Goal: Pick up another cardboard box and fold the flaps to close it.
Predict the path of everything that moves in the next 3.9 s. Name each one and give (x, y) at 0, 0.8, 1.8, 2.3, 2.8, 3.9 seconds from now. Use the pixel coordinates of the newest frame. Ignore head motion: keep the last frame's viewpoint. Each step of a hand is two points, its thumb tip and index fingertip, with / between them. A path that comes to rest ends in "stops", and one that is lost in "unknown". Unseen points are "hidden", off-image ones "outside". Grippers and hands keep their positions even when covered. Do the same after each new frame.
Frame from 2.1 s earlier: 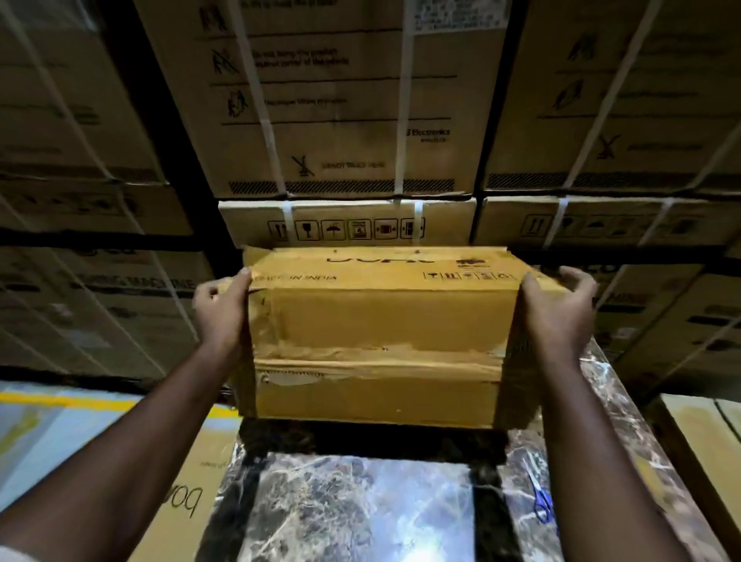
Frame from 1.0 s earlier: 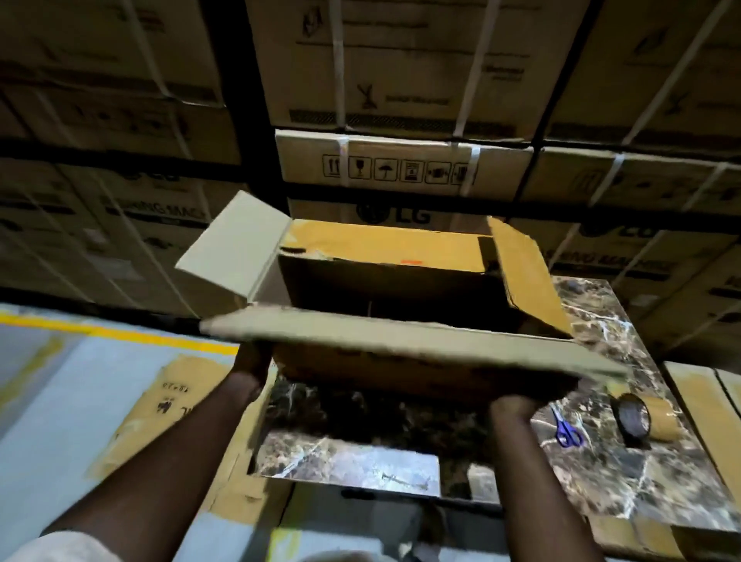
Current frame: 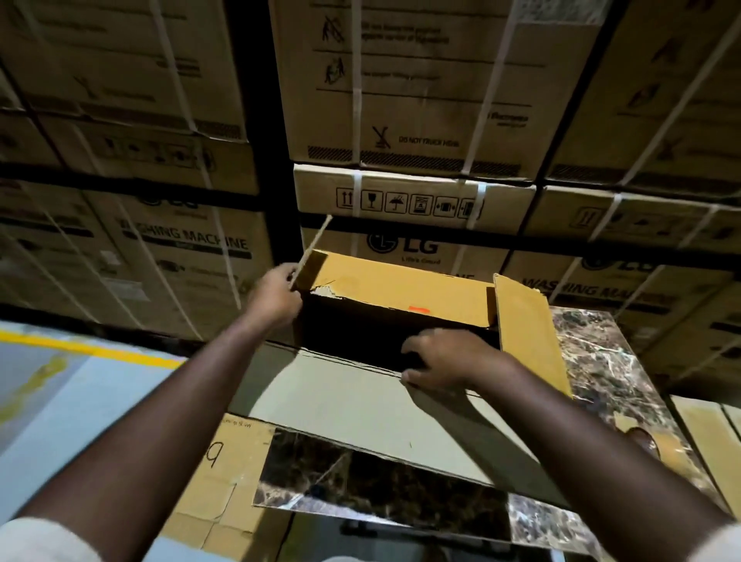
boAt cardboard box with printed tape: (411, 359) (434, 334) (425, 345) (422, 341) (430, 334) (446, 339)
left hand: (298, 293)/(304, 267) (297, 281)/(297, 254) (394, 355)/(391, 309) (381, 373)/(394, 354) (397, 304)/(393, 260) (446, 291)/(394, 271)
right hand: (402, 374)/(401, 344) (425, 233)/(457, 224) (456, 313)/(464, 297) (442, 330)/(445, 326) (462, 323)/(480, 293) (478, 330)/(528, 325)

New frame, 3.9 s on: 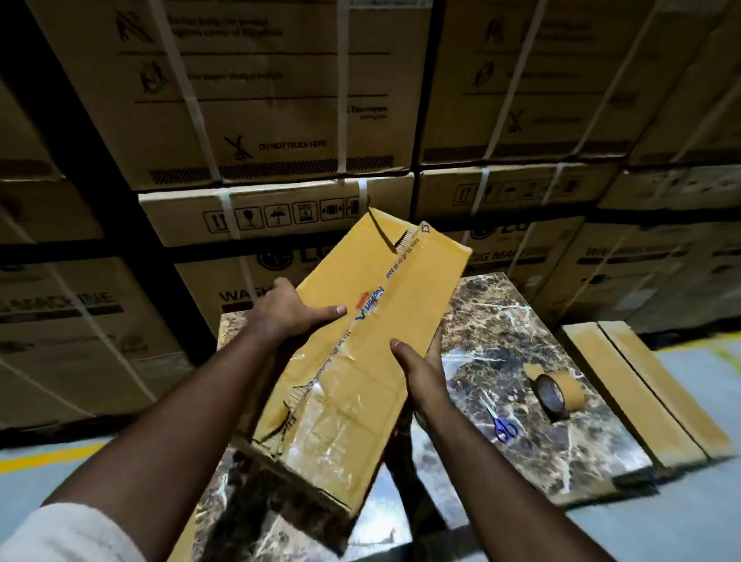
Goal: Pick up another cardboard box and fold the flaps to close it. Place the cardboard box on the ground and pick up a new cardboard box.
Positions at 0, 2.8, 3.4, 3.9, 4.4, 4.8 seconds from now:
boAt cardboard box with printed tape: (359, 353) (574, 389) (588, 379) (588, 379) (588, 379) hidden
left hand: (345, 308)/(287, 297) (591, 402)/(548, 395) (647, 365)/(641, 361) (559, 423)/(558, 415) (354, 463)/(356, 456) (196, 457)/(202, 451)
right hand: (385, 340)/(432, 317) (595, 390)/(591, 382) (655, 344)/(647, 338) (574, 391)/(567, 388) (384, 447)/(376, 448) (234, 422)/(227, 424)

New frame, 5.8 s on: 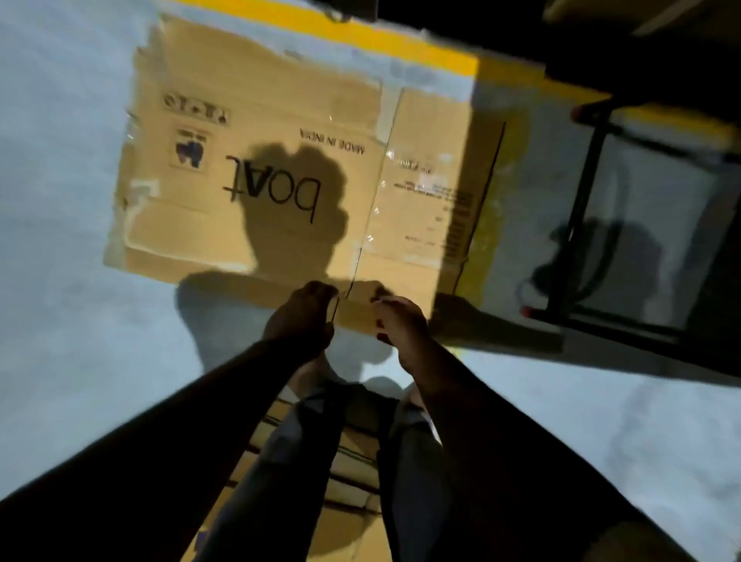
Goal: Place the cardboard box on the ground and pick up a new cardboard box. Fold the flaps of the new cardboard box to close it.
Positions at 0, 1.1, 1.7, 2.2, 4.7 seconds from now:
boAt cardboard box with white label: (307, 185) (322, 158) hidden hidden hidden
left hand: (331, 324)/(336, 289) (366, 263)/(415, 230) unknown
right hand: (376, 307)/(374, 302) (472, 271)/(466, 263) unknown

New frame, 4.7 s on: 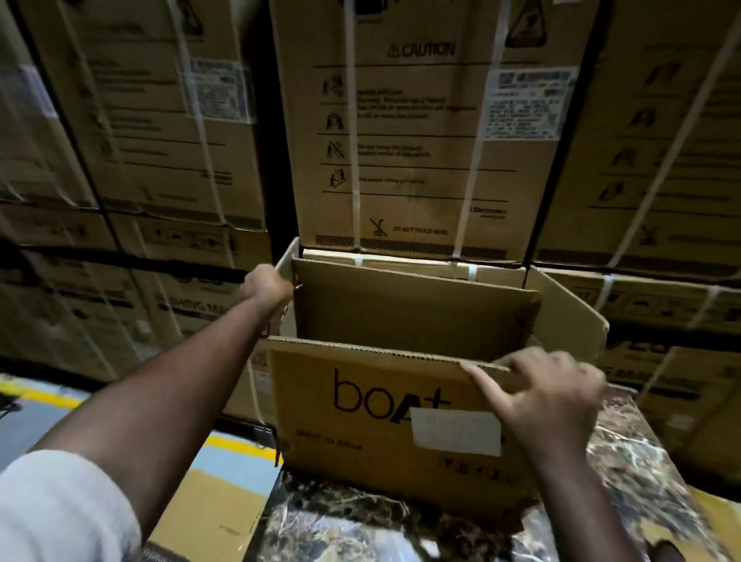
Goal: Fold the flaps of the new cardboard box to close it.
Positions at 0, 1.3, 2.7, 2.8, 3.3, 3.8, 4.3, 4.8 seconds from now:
boAt cardboard box with white label: (423, 382) (405, 383) (394, 377) (398, 375) (405, 381) (391, 382) (410, 415) (424, 429)
left hand: (283, 289)/(274, 288) (277, 315)/(274, 300) (279, 344)/(298, 314) (286, 344)/(300, 326) (344, 344)/(313, 327) (319, 351)/(313, 339) (296, 332)/(294, 341) (384, 364)/(372, 344)
right hand: (471, 368)/(500, 372) (425, 323)/(431, 273) (365, 338)/(375, 302) (358, 344)/(367, 314) (462, 329)/(491, 289) (445, 392)/(435, 356) (448, 385)/(468, 383) (478, 393)/(487, 391)

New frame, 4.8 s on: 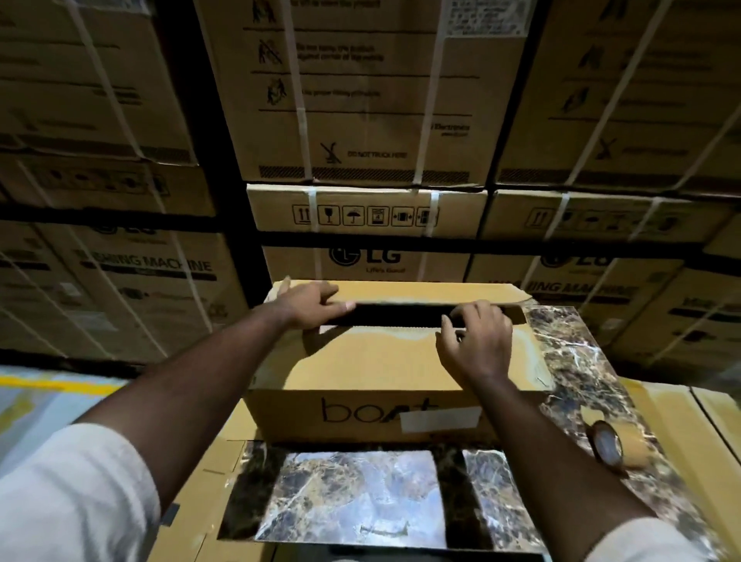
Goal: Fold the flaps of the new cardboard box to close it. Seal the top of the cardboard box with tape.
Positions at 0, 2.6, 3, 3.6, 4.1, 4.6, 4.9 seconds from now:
roll of brown packing tape: (619, 445) (610, 391) (466, 314) (311, 283) (302, 302) (317, 299) (315, 300)
left hand: (351, 301)/(336, 282) (451, 328)/(440, 303) (434, 289)/(447, 306) (296, 285)/(296, 291) (261, 289)/(263, 297) (255, 290)/(270, 289) (267, 301)/(271, 297)
right hand: (447, 319)/(456, 316) (602, 361)/(599, 370) (444, 290)/(447, 295) (312, 304)/(326, 283) (324, 329)/(334, 303) (336, 325)/(342, 304) (324, 326)/(336, 303)

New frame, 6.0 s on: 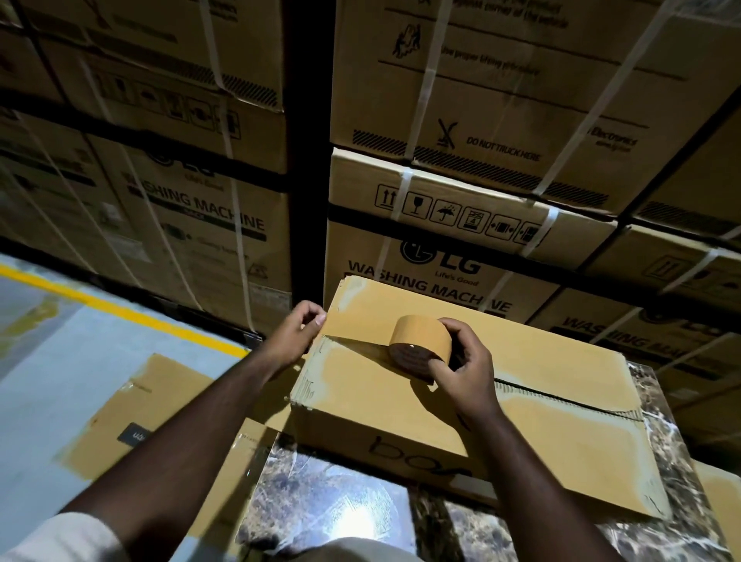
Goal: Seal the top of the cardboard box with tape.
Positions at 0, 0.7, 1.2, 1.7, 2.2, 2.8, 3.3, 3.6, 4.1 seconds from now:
boAt cardboard box with white label: (475, 396) (479, 398) (476, 395) (484, 399) (457, 386) (475, 394) (508, 411) (523, 410) (515, 403)
roll of brown packing tape: (420, 345) (418, 341) (463, 348) (521, 363) (563, 377) (603, 393) (658, 411) (675, 438) (643, 441)
left hand: (324, 324)/(325, 319) (395, 363)/(372, 304) (442, 374)/(412, 314) (465, 384)/(436, 322) (498, 394)/(469, 329) (601, 431)/(556, 359) (645, 449)/(592, 371) (646, 449)/(599, 373) (676, 463)/(661, 398)
right hand: (428, 360)/(435, 320) (431, 362)/(433, 307) (479, 369)/(473, 320) (534, 374)/(539, 327) (589, 395)/(597, 350) (621, 416)/(626, 357) (675, 434)/(686, 378) (685, 460)/(699, 419) (664, 433)/(639, 423)

